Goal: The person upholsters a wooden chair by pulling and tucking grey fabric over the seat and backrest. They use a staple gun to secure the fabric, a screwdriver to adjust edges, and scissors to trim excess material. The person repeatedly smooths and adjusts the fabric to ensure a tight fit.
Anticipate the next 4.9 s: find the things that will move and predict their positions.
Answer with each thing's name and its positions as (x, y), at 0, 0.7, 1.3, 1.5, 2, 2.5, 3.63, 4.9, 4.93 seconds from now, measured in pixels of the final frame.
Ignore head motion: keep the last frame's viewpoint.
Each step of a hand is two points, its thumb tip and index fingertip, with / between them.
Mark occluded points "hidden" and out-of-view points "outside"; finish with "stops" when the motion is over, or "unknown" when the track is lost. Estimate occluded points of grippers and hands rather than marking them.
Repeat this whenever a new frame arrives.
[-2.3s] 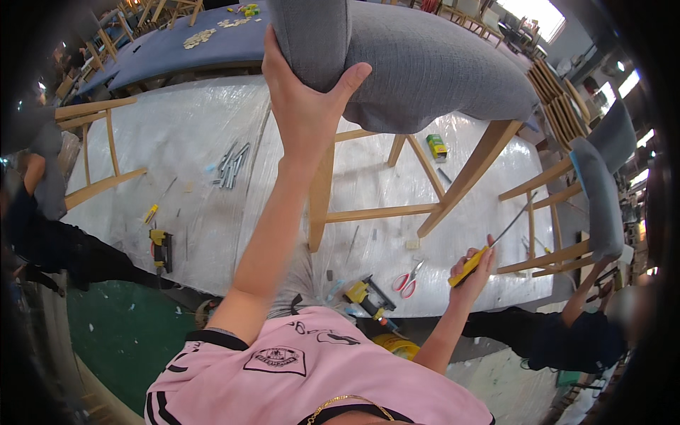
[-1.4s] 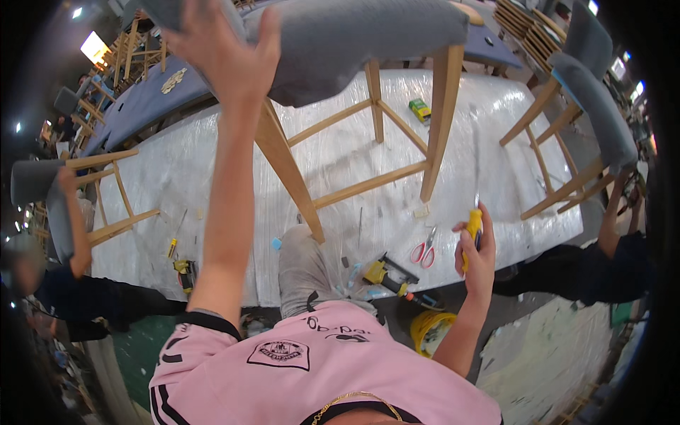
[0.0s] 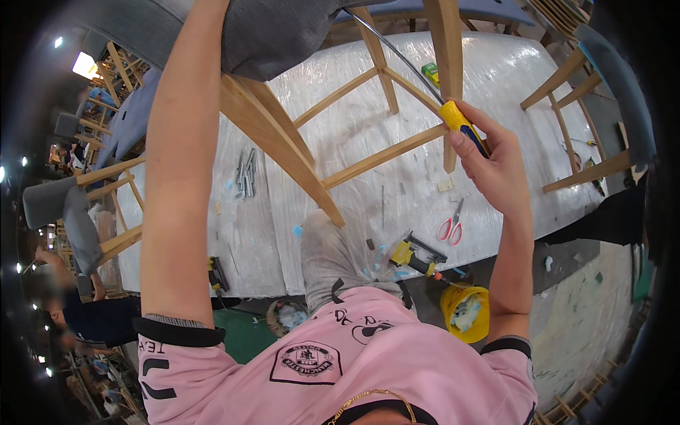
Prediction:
yellow-handled screwdriver: (444, 108) (449, 112) (455, 101) (446, 89) (454, 64) outside (388, 192) stops
left hand: outside outside outside outside outside outside (345, 19)/outside (296, 24)/(284, 21) (293, 20)/(280, 18)
right hand: (449, 134)/(449, 110) (452, 139)/(451, 114) (461, 126)/(458, 102) (468, 116)/(461, 90) (498, 85)/(488, 50) outside (413, 104)/(411, 102) (336, 59)/(333, 63) (323, 59)/(322, 63)

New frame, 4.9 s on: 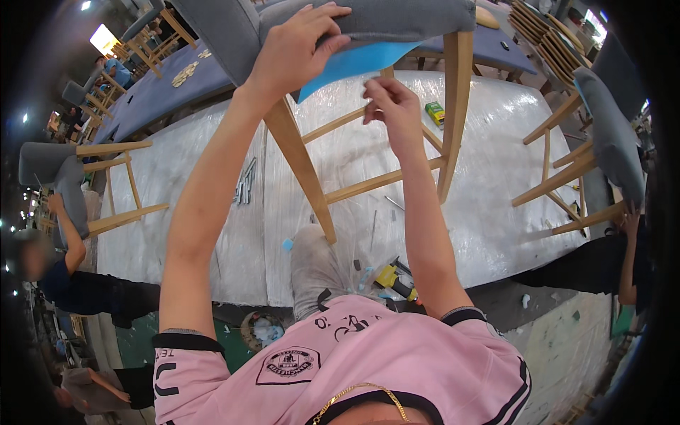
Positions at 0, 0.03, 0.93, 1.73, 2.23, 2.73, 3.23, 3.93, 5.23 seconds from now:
yellow-handled screwdriver: (395, 203) (395, 203) (395, 203) (395, 203) (395, 203) (395, 203) (411, 226) (389, 125) (385, 71)
left hand: (346, 44)/(336, 39) (344, 40)/(334, 35) (341, 48)/(332, 45) (329, 100)/(333, 73) (319, 63)/(305, 52) (298, 55)/(295, 50) (309, 49)/(304, 41) (314, 56)/(308, 48) (325, 96)/(333, 73)
right hand: (369, 81)/(364, 85) (359, 79)/(354, 83) (419, 35)/(415, 32) (442, 45)/(433, 39) (347, 83)/(348, 80) (392, 193)/(396, 199) (412, 238)/(419, 232) (412, 139)/(414, 147) (385, 72)/(399, 90)

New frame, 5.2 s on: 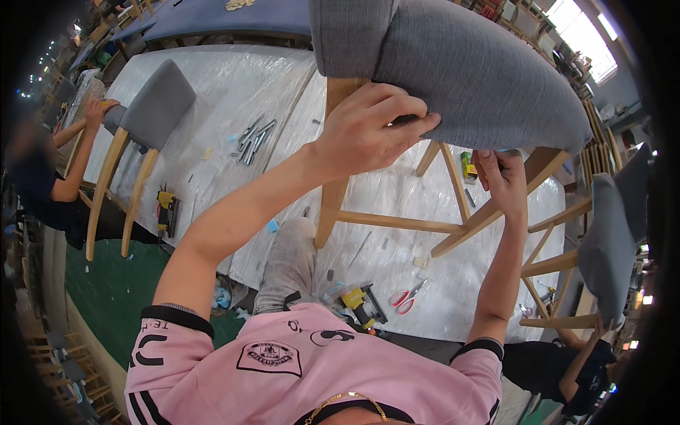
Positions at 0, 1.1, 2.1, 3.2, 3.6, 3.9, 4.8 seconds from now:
yellow-handled screwdriver: (484, 155) (447, 175) (393, 275) stops
yellow and black pneumatic staple gun: (363, 305) (363, 305) (363, 305) (384, 308) (471, 280) (541, 247) (556, 203)
left hand: (407, 136)/(436, 124) (410, 143)/(430, 129) (541, 109)/(580, 59) (535, 114)/(568, 81) (547, 140)/(584, 122) (552, 147)/(588, 133) (576, 126)/(562, 49)
right hand: (478, 146)/(474, 166) (448, 163)/(436, 181) (341, 309)/(337, 314) (384, 308)/(389, 303) (459, 275)/(468, 272) (523, 224)/(536, 219) (529, 186)/(538, 191)

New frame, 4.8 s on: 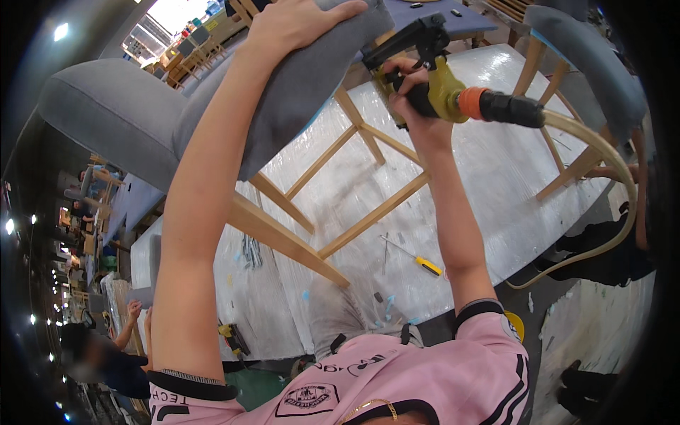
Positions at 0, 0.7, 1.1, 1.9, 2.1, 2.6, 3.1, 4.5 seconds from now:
yellow and black pneumatic staple gun: (416, 76) (436, 96) (428, 94) (401, 71) (398, 74) (397, 91) (380, 93) (406, 126)
left hand: (357, 6)/outside (354, 49)/outside (357, 59)/outside (342, 25)/(286, 1) (342, 46)/(299, 3) (329, 61)/(314, 2) (313, 59)/(321, 6) (334, 81)/(328, 14)
right hand: (390, 94)/(398, 88) (401, 105)/(413, 100) (397, 110)/(408, 106) (381, 96)/(390, 87) (377, 96)/(387, 90) (372, 110)/(382, 104) (362, 120)/(371, 113) (380, 146)/(390, 140)

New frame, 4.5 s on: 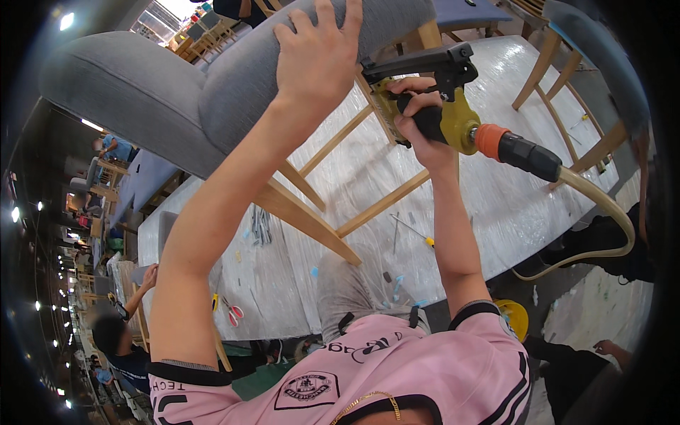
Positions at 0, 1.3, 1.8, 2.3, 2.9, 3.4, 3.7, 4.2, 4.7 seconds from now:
yellow and black pneumatic staple gun: (424, 98) (420, 100) (405, 110) (388, 88) (391, 114) (364, 130) (369, 109) (382, 123) (366, 132)
left hand: (353, 56)/outside (335, 62)/(312, 2) (324, 71)/(330, 6) (296, 36)/outside (317, 77)/(301, 16) (302, 75)/(306, 19) (284, 56)/(236, 17) (301, 89)/(274, 27) (288, 89)/(289, 33)
right hand: (397, 118)/(408, 112) (386, 115)/(395, 109) (377, 121)/(372, 109) (362, 114)/(369, 105) (364, 127)/(360, 116) (347, 142)/(346, 123) (347, 132)/(352, 127) (348, 145)/(355, 139) (338, 146)/(335, 131)

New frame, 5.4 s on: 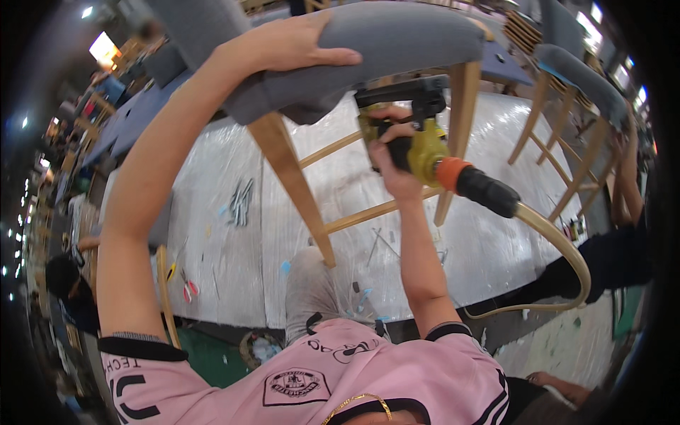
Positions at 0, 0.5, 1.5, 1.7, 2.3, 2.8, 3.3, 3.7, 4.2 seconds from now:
yellow and black pneumatic staple gun: (404, 125) (406, 160) (387, 166) (388, 165) (382, 161) (374, 159) (372, 154) (369, 143) (355, 144)
left hand: (355, 64)/(332, 14) (348, 79)/(367, 29) (335, 98)/(363, 41) (331, 77)/(354, 33) (321, 95)/(355, 34) (317, 95)/(355, 36) (307, 96)/(333, 30) (295, 96)/(336, 30) (281, 78)/(315, 9)
right hand: (375, 140)/(379, 139) (373, 161)/(379, 148) (360, 170)/(366, 164) (360, 171)/(364, 154) (349, 175)/(355, 162) (343, 170)/(349, 167) (338, 170)/(345, 168) (332, 161)/(340, 158) (333, 156)/(336, 142)

